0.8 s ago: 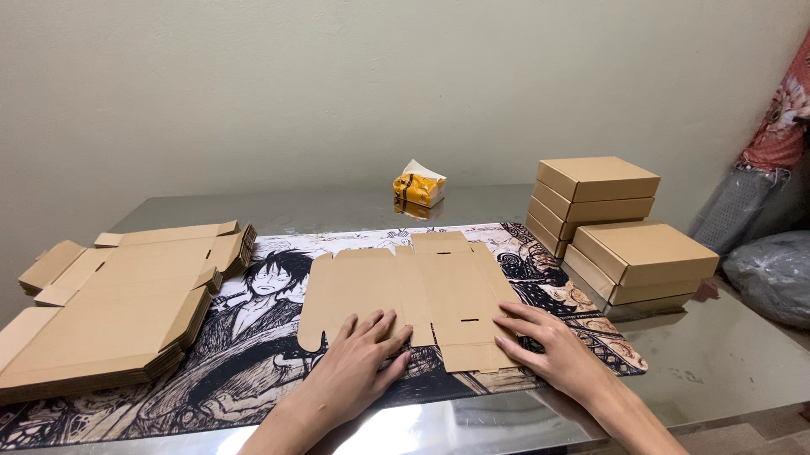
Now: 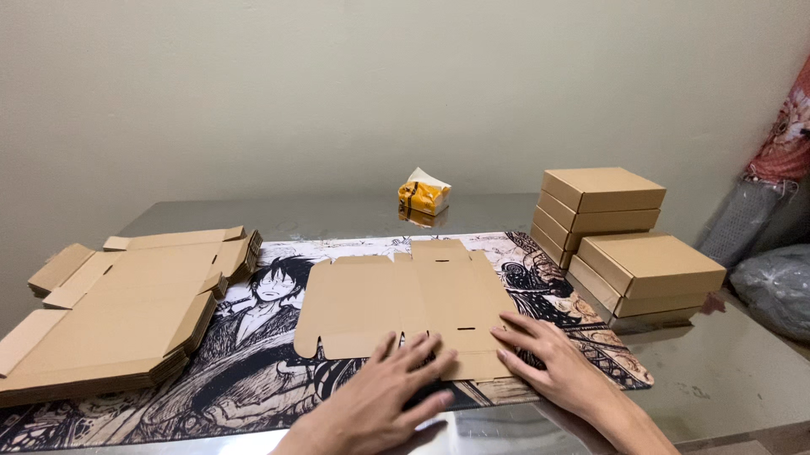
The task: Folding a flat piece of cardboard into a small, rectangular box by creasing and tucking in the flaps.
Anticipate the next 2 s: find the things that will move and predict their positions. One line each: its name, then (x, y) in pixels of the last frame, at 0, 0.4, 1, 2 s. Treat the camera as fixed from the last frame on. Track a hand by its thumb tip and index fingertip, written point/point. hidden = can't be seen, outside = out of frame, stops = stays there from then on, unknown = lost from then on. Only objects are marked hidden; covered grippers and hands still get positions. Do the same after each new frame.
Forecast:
right hand: (502, 363)/(491, 339) (506, 354)/(501, 342) (511, 349)/(507, 339) (513, 347)/(510, 334)

